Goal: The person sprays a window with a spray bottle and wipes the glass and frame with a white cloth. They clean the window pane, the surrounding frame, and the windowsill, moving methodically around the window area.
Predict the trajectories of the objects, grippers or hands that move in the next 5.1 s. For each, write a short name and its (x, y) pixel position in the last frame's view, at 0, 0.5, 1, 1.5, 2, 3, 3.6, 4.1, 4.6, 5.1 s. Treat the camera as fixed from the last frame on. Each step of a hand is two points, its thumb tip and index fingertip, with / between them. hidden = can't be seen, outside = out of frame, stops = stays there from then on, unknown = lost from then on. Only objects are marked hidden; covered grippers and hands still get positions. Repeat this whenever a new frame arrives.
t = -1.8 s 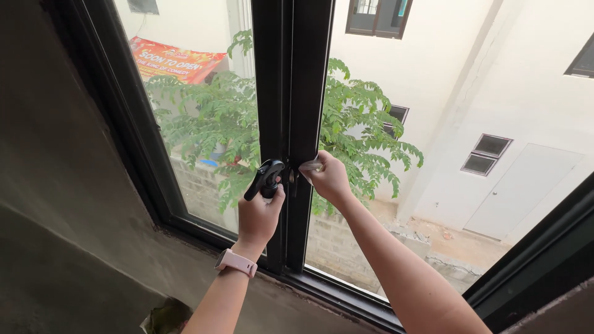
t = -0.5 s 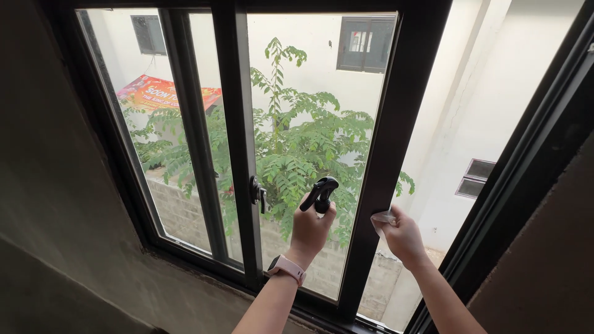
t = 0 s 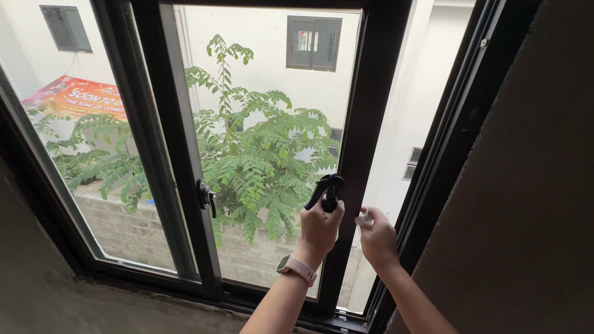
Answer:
clear spray bottle with black trigger: (329, 199) (340, 196) (354, 201) (247, 192) (207, 203) (195, 222) (214, 214) (218, 201) (187, 170) (168, 171)
white wipe cloth: (364, 221) (360, 216) (360, 240) (336, 165) (293, 137) (276, 166) (281, 204) (279, 205) (273, 122) (250, 144)
black-framed sliding window panel with latch: (269, 158) (276, 145) (278, 142) (300, 150) stops
left hand: (340, 202)/(333, 192) (352, 201)/(349, 193) (364, 207)/(360, 195) (259, 197)/(258, 193) (217, 206)/(216, 204) (212, 227)/(184, 218) (221, 217)/(221, 200) (224, 203)/(222, 189) (197, 164)/(193, 160) (182, 165)/(177, 169)
right hand: (359, 218)/(358, 211) (359, 212)/(363, 225) (367, 214)/(360, 209) (298, 198)/(307, 168) (256, 168)/(261, 140) (256, 183)/(263, 160) (274, 211)/(268, 182) (271, 211)/(267, 185) (262, 145)/(246, 131) (227, 162)/(235, 148)

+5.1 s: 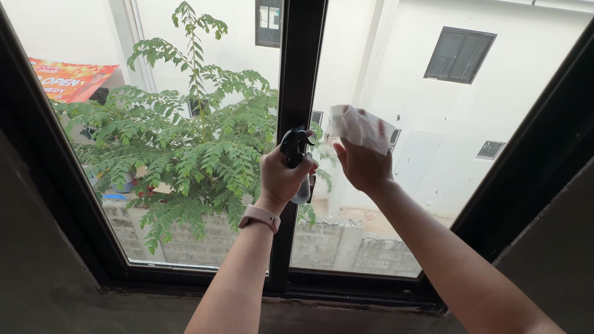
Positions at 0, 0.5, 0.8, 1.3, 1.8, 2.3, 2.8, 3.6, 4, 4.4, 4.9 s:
clear spray bottle with black trigger: (297, 163) (296, 165) (294, 167) (288, 165) (281, 163) (282, 163) (285, 163) (383, 147) (379, 134) (333, 130) (331, 129)
white wipe cloth: (360, 128) (354, 143) (343, 170) (354, 161) (358, 134) (429, 102) (457, 85) (454, 164) (489, 64) (407, 152) (397, 150)
left hand: (317, 155)/(310, 160) (313, 158)/(309, 159) (306, 159)/(308, 148) (302, 159)/(304, 153) (292, 161)/(296, 139) (292, 160)/(294, 136) (295, 161)/(297, 137) (394, 150)/(393, 143) (395, 135)/(383, 127) (346, 125)/(336, 118) (343, 121)/(331, 109)
right hand: (331, 150)/(336, 134) (333, 161)/(331, 135) (316, 187)/(313, 164) (323, 181)/(322, 158) (325, 160)/(327, 133) (383, 122)/(403, 94) (410, 111)/(431, 78) (419, 177)/(437, 148) (443, 99)/(460, 55) (392, 168)/(391, 136) (382, 167)/(382, 136)

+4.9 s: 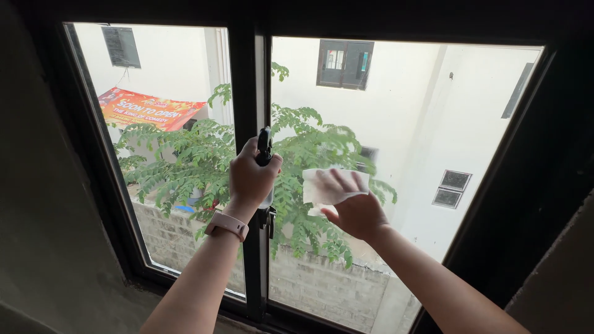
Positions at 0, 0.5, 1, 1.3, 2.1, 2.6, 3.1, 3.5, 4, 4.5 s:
clear spray bottle with black trigger: (265, 162) (266, 164) (263, 168) (267, 166) (326, 166) (294, 151) (264, 143) (282, 143) (347, 146) (342, 161)
white wipe cloth: (334, 186) (311, 130) (295, 114) (309, 67) (516, 28) (374, 38) (309, 46) (321, 63) (430, 70) (443, 122)
left hand: (274, 156)/(268, 145) (277, 158)/(267, 142) (275, 163)/(265, 149) (276, 163)/(266, 149) (337, 168)/(329, 149) (309, 152)/(300, 136) (277, 142)/(271, 123) (295, 143)/(290, 124) (359, 149)/(355, 127) (354, 164)/(350, 145)
right hand: (321, 201)/(316, 172) (295, 168)/(291, 137) (276, 147)/(275, 113) (283, 109)/(289, 70) (448, 63)/(496, 11) (332, 71)/(354, 50) (275, 77)/(286, 38) (294, 95)/(300, 56) (387, 102)/(402, 69) (385, 142)/(416, 103)

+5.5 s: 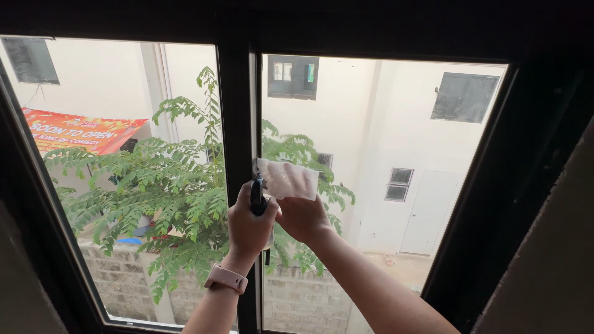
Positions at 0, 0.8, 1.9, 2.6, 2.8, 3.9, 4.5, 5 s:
clear spray bottle with black trigger: (258, 203) (334, 212) (266, 248) (240, 290) (237, 315) outside outside outside
white wipe cloth: (289, 180) (371, 197) (329, 232) (277, 280) (275, 321) outside outside outside
left hand: (271, 200)/(263, 188) (345, 211)/(337, 196) (276, 247)/(268, 231) (250, 288)/(244, 271) (247, 310)/(242, 289) outside outside outside
right hand: (271, 205)/(271, 180) (353, 223)/(356, 200) (294, 252)/(304, 229) (263, 291)/(259, 272) outside/(271, 326) outside outside outside

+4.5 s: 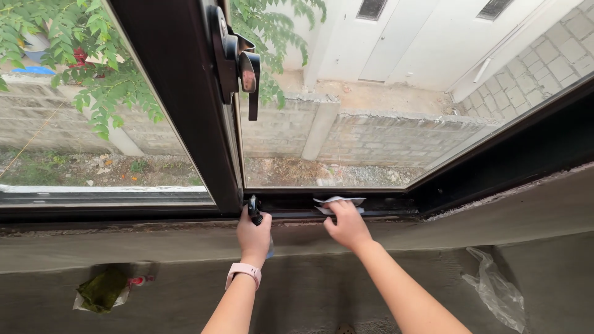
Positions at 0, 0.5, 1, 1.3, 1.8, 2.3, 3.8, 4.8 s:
clear spray bottle with black trigger: (256, 216) (259, 213) (255, 219) (259, 221) (260, 223) (261, 222) (316, 227) (260, 240)
white wipe cloth: (339, 204) (335, 202) (311, 209) (315, 205) (317, 210) (361, 208) (394, 210) (289, 212)
left hand: (262, 213)/(258, 206) (263, 209)/(259, 200) (262, 218)/(257, 209) (267, 220)/(258, 211) (268, 221)/(260, 212) (270, 220)/(261, 210) (323, 227)/(324, 220) (266, 230)/(257, 218)
right hand: (323, 219)/(319, 207) (320, 209)/(315, 203) (305, 213)/(297, 210) (312, 211)/(305, 200) (308, 224)/(305, 213) (348, 218)/(345, 208) (376, 221)/(380, 223) (284, 228)/(277, 214)

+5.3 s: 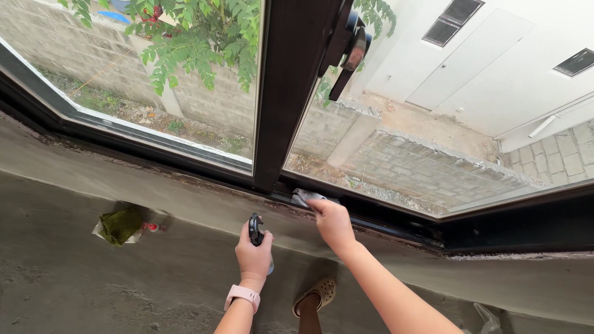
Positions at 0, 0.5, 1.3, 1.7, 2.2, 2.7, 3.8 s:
clear spray bottle with black trigger: (258, 238) (305, 215) (315, 198) (281, 187) (282, 181) (290, 187) (259, 208)
white wipe cloth: (310, 198) (347, 206) (356, 202) (331, 180) (319, 175) (313, 173) (357, 201)
left hand: (267, 233)/(262, 220) (316, 205)/(313, 194) (340, 191)/(326, 173) (301, 181)/(289, 160) (295, 173)/(281, 158) (311, 172)/(291, 157) (268, 195)/(256, 187)
right hand: (315, 209)/(308, 200) (351, 195)/(347, 184) (373, 192)/(358, 186) (357, 172)/(345, 169) (340, 157)/(338, 151) (334, 187)/(337, 164) (358, 210)/(356, 200)

